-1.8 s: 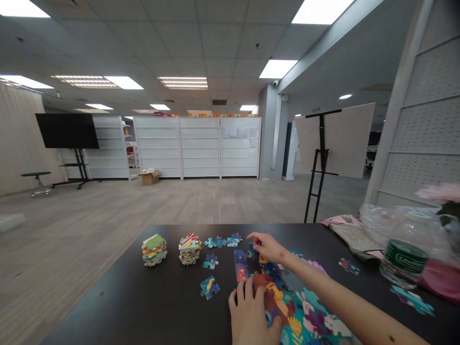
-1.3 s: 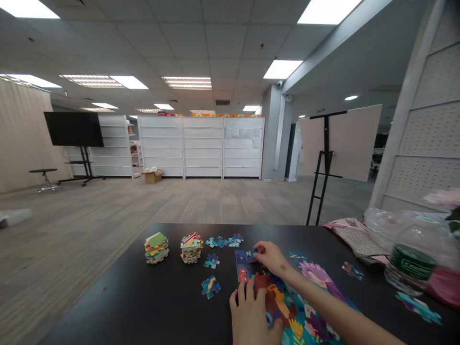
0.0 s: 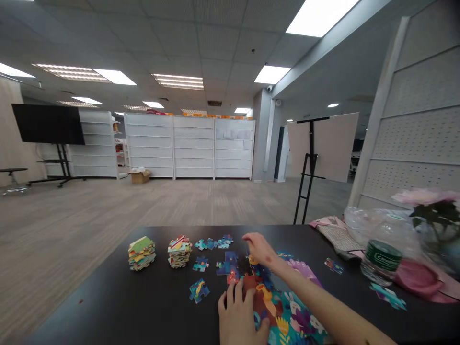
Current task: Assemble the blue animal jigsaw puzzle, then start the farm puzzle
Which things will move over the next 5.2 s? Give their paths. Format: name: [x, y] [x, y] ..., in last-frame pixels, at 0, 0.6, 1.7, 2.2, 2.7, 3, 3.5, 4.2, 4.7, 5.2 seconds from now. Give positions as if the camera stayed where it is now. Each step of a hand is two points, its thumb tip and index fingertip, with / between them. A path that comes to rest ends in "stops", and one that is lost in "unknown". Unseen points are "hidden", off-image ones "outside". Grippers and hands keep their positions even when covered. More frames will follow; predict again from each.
dark blue puzzle piece: [223, 268] [223, 268] [223, 268] [223, 268] [223, 268] [223, 268] [223, 268] [227, 263] [249, 265] [269, 224]
left hand: [271, 323]/[257, 294] [270, 323]/[257, 294] [270, 321]/[257, 293] [268, 322]/[258, 294] [269, 320]/[260, 294] [270, 319]/[259, 295] [267, 322]/[260, 295] [228, 269]/[230, 260] [247, 270]/[247, 259] [244, 266]/[245, 251]
right hand: [247, 244]/[243, 244] [256, 244]/[253, 241] [245, 254]/[240, 252] [245, 262]/[241, 259] [247, 262]/[241, 257] [244, 262]/[241, 258] [256, 253]/[243, 247] [257, 246]/[249, 240] [253, 244]/[248, 244] [275, 224]/[270, 220]

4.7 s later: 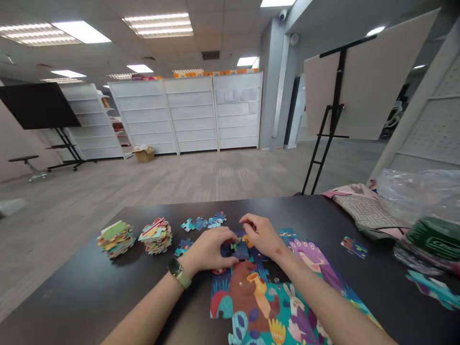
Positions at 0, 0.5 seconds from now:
dark blue puzzle piece: [240, 249] [269, 199]
left hand: [235, 258]/[237, 244] [230, 254]/[234, 234]
right hand: [246, 225]/[239, 225] [277, 199]/[271, 193]

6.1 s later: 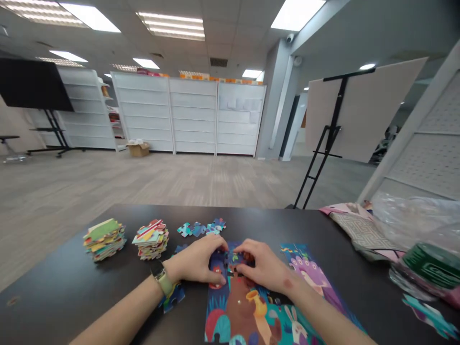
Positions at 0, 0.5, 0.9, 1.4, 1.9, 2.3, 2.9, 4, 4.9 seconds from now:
blue and purple puzzle piece: [218, 225] [218, 225] [218, 225] [220, 224] [258, 256] [269, 283] [267, 288] [260, 275] hidden
light blue leaf-patterned puzzle piece: [212, 230] [212, 230] [212, 230] [212, 230] [212, 230] [212, 230] [212, 230] [212, 229] [259, 258]
left hand: [223, 284]/[228, 254] [224, 284]/[228, 255] [224, 285]/[230, 255] [222, 230]/[222, 216] [261, 266]/[255, 258] [264, 298]/[266, 271] [267, 307]/[275, 290] [215, 237]/[219, 220] [258, 260]/[255, 255]
right hand: [241, 263]/[233, 256] [240, 260]/[233, 257] [240, 266]/[237, 262] [262, 234]/[253, 235] [257, 247]/[253, 243] [275, 285]/[270, 271] [276, 289]/[269, 278] [279, 296]/[272, 270] [259, 252]/[257, 249]

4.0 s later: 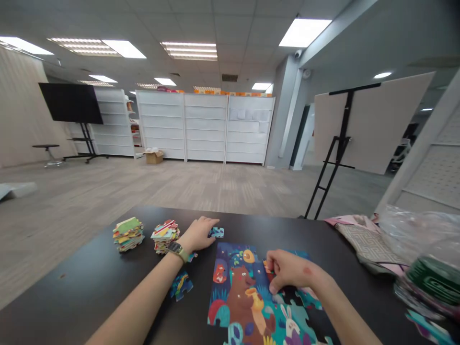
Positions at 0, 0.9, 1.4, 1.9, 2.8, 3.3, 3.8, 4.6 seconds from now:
light blue leaf-patterned puzzle piece: [217, 232] [259, 260] [246, 269] outside outside [212, 325] stops
teal and blue puzzle piece: [191, 256] [191, 256] [191, 256] [191, 256] [191, 256] [191, 256] [212, 228] [282, 242]
left hand: [219, 239]/[223, 224] [257, 261]/[255, 257] [251, 255]/[251, 244] [254, 285]/[259, 278] [254, 327]/[266, 294] unknown
right hand: [276, 297]/[272, 273] [258, 253]/[257, 251] [251, 275]/[242, 260] outside outside [189, 257]/[187, 257] [210, 234]/[210, 219] [288, 241]/[285, 239]

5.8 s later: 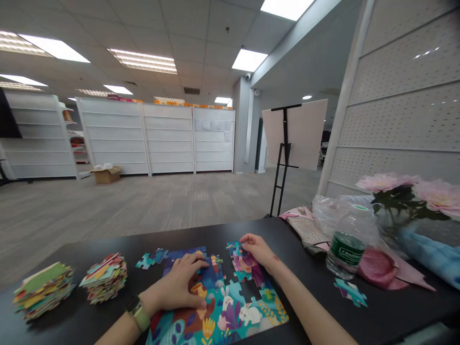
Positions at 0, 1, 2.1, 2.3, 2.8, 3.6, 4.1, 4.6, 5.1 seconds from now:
teal and blue puzzle piece: [238, 247] [239, 241] [221, 250] [220, 251] [227, 245] [224, 259] stops
right hand: [243, 246]/[241, 244] [241, 239]/[240, 234] [229, 251]/[213, 251] [226, 251]/[214, 255] [230, 241]/[222, 245] [234, 269]/[218, 257] [235, 270]/[224, 259] [230, 259]/[227, 247] [229, 266]/[223, 257]

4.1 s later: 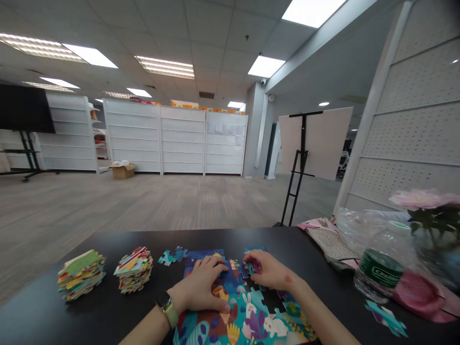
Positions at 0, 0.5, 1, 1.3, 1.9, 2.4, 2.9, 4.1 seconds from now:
right hand: [256, 277]/[244, 265] [250, 266]/[246, 253] [249, 273]/[243, 263] [244, 274]/[244, 264] [245, 272]/[243, 264] [257, 269]/[241, 268] [257, 268]/[242, 268] [257, 262]/[250, 265]

